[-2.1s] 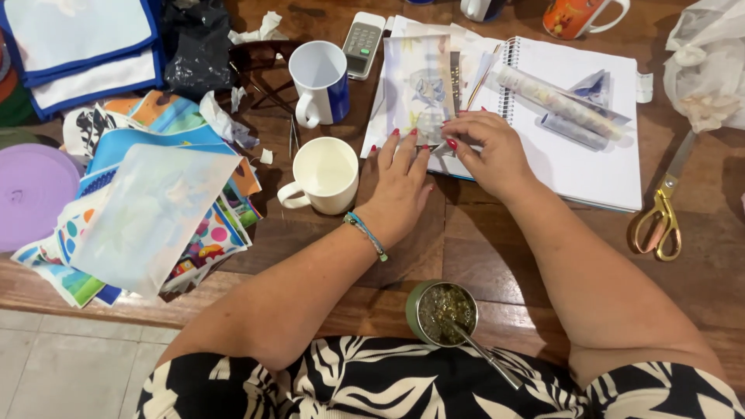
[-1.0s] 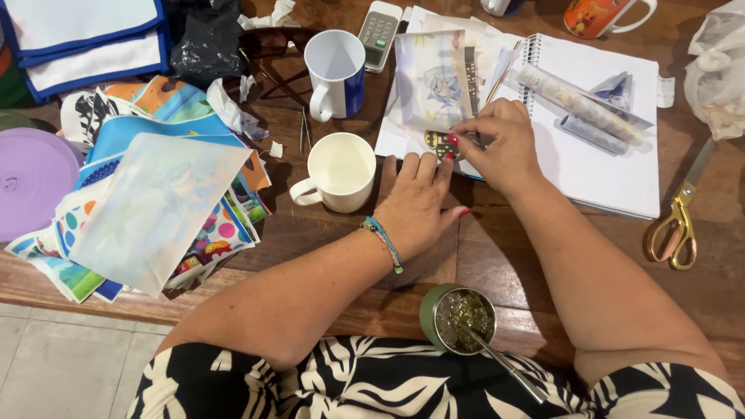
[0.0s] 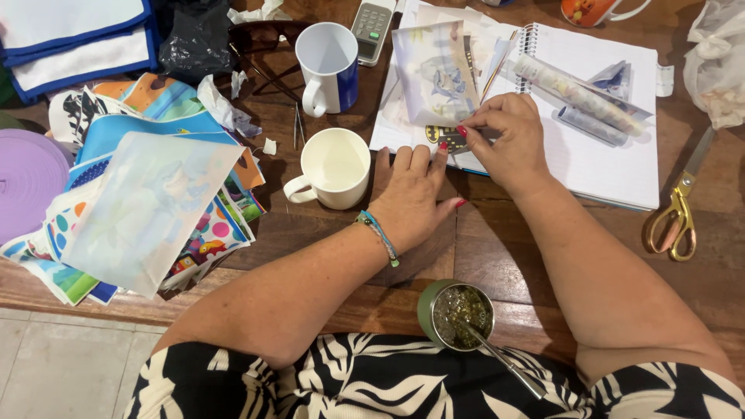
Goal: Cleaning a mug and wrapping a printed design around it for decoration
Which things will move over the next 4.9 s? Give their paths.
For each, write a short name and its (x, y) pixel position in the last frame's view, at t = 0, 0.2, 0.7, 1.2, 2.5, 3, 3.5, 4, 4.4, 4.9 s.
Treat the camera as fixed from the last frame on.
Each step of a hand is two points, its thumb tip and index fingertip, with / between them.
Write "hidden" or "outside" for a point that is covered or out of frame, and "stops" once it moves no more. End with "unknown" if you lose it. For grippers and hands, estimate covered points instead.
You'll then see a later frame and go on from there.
pastel blue printed design sheet: (434, 74) (442, 71) (458, 74) (453, 78) (471, 77) (488, 74) (476, 62) (473, 58) (480, 32) (475, 62)
stack of printed transfer sheets: (478, 54) (478, 54) (478, 54) (478, 54) (478, 54) (443, 85) (424, 78) (428, 88) (467, 70) (427, 97)
right hand: (464, 129)/(466, 125) (472, 124)/(473, 122) (479, 128)/(476, 121) (475, 136)/(477, 122) (457, 147)/(468, 110) (521, 99)/(541, 86) (489, 124)/(471, 119) (468, 118)/(465, 112) (524, 91)/(527, 88) (469, 129)/(469, 122)

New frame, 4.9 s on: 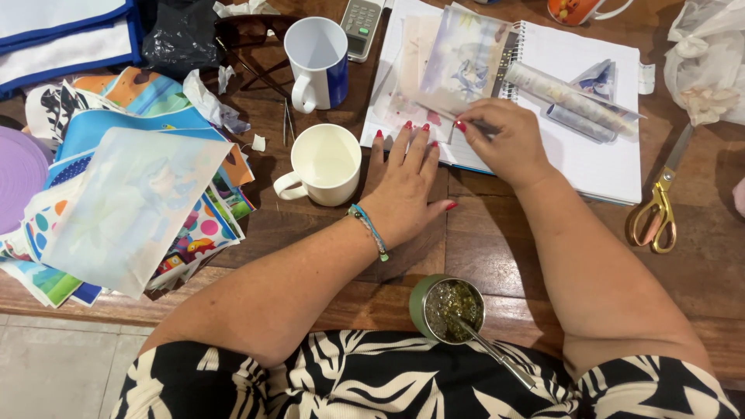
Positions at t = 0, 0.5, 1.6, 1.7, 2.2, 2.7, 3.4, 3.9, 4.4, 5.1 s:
pastel blue printed design sheet: (463, 56) (462, 56) (471, 23) (472, 23) (467, 52) (463, 58) (469, 20) (470, 49) (467, 18) (461, 62)
stack of printed transfer sheets: (417, 91) (410, 89) (456, 70) (455, 70) (423, 85) (414, 81) (469, 63) (433, 86) (486, 54) (461, 99)
left hand: (451, 205)/(435, 151) (448, 204)/(430, 145) (450, 202)/(434, 149) (449, 198)/(429, 146) (451, 202)/(430, 145) (452, 207)/(445, 144) (458, 191)/(439, 136) (458, 182)/(439, 124) (463, 207)/(456, 146) (457, 192)/(443, 166)
right hand: (458, 123)/(459, 117) (445, 133)/(442, 117) (500, 88)/(505, 87) (497, 89)/(501, 87) (463, 118)/(462, 109) (455, 126)/(449, 118) (513, 76)/(514, 76) (458, 124)/(449, 106) (504, 76)/(512, 66) (499, 92)/(502, 86)

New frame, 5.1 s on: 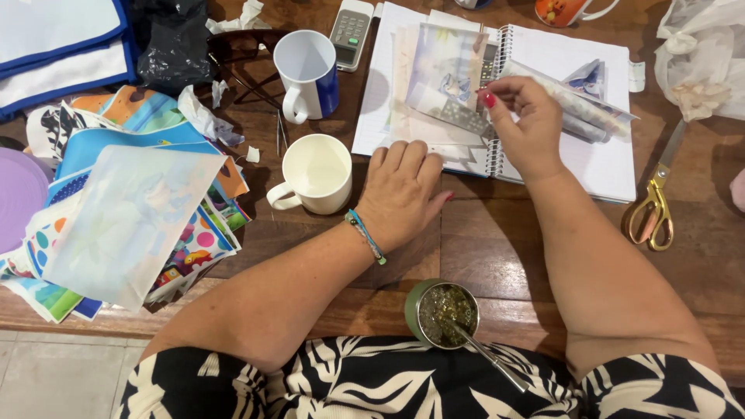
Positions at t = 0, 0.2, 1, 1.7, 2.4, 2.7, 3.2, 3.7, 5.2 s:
plain white mug: (317, 172) (317, 172) (317, 172) (317, 172) (317, 172) (317, 172) (324, 161) (340, 202) (410, 188)
pastel blue printed design sheet: (446, 68) (446, 68) (443, 76) (444, 77) (473, 53) (501, 72) (483, 195) (484, 259) (409, 175)
left hand: (448, 195)/(432, 170) (442, 196)/(437, 131) (442, 195)/(430, 134) (438, 188)/(421, 128) (446, 190)/(436, 127) (393, 187)/(364, 167) (353, 202)/(324, 189) (355, 169)/(346, 187) (400, 186)/(406, 157)
right hand: (485, 95)/(488, 89) (469, 110)/(472, 96) (444, 140)/(444, 128) (454, 138)/(454, 121) (507, 81)/(518, 74) (540, 97)/(554, 93) (578, 186)/(585, 189) (574, 206)/(586, 201) (470, 227)/(425, 125)

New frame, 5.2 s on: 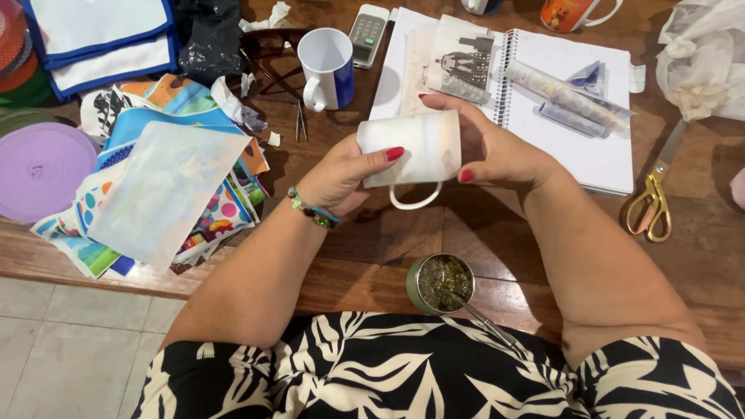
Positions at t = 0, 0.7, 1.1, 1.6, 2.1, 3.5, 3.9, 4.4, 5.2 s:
plain white mug: (411, 154) (408, 146) (411, 152) (419, 171) (429, 142) (422, 187) stops
pastel blue printed design sheet: (410, 142) (399, 121) (403, 125) (406, 142) (422, 114) (416, 170) (413, 172) (418, 206) (420, 205)
left hand: (401, 149)/(408, 127) (388, 124)/(393, 113) (389, 126)/(396, 119) (398, 136)/(409, 139) (373, 132)/(378, 117) (420, 212)/(410, 155) (418, 208)/(409, 160) (423, 222)/(416, 156) (421, 209)/(423, 161)
right hand: (463, 186)/(427, 100) (444, 174)/(430, 90) (434, 177)/(444, 78) (437, 193)/(426, 134) (445, 184)/(448, 109) (432, 225)/(436, 171) stops

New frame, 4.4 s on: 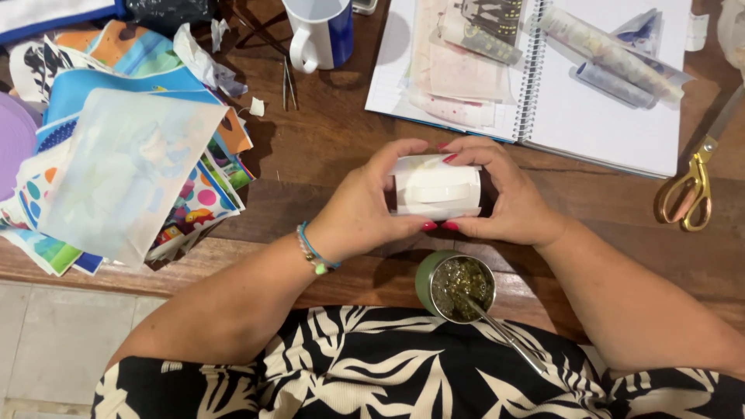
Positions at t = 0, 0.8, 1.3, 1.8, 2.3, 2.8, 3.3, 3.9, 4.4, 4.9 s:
left hand: (435, 226)/(428, 143) (434, 212)/(438, 152) (437, 213)/(442, 151) (432, 209)/(434, 147) (428, 201)/(434, 151) (433, 204)/(428, 142) (435, 208)/(431, 147) (426, 216)/(423, 150) (418, 211)/(422, 151) (421, 211)/(421, 152)
right hand: (441, 224)/(449, 161) (439, 224)/(447, 161) (439, 223)/(449, 158) (447, 193)/(446, 161) (442, 185)/(426, 152) (434, 218)/(433, 154) (436, 216)/(429, 154) (435, 222)/(428, 159) (439, 228)/(415, 159) (432, 225)/(409, 162)

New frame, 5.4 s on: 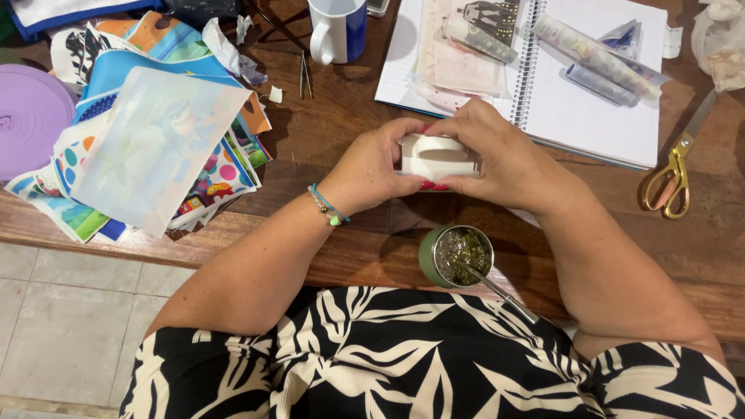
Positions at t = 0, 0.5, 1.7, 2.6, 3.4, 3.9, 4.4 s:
plain white mug: (439, 156) (441, 159) (446, 169) (449, 163) (455, 157) (457, 158) (463, 161)
pastel blue printed design sheet: (436, 171) (437, 174) (442, 186) (448, 174) (453, 166) (451, 175) (457, 178)
left hand: (431, 182)/(432, 130) (431, 186)/(431, 131) (434, 190)/(439, 116) (450, 153)/(456, 99) (457, 142)/(467, 94) (453, 155)/(472, 93) (462, 156)/(484, 76)
right hand: (437, 186)/(427, 130) (441, 189)/(452, 149) (446, 158)/(448, 143) (454, 121)/(456, 117) (471, 117)/(463, 99) (467, 166)/(451, 101) (474, 169)/(460, 108)

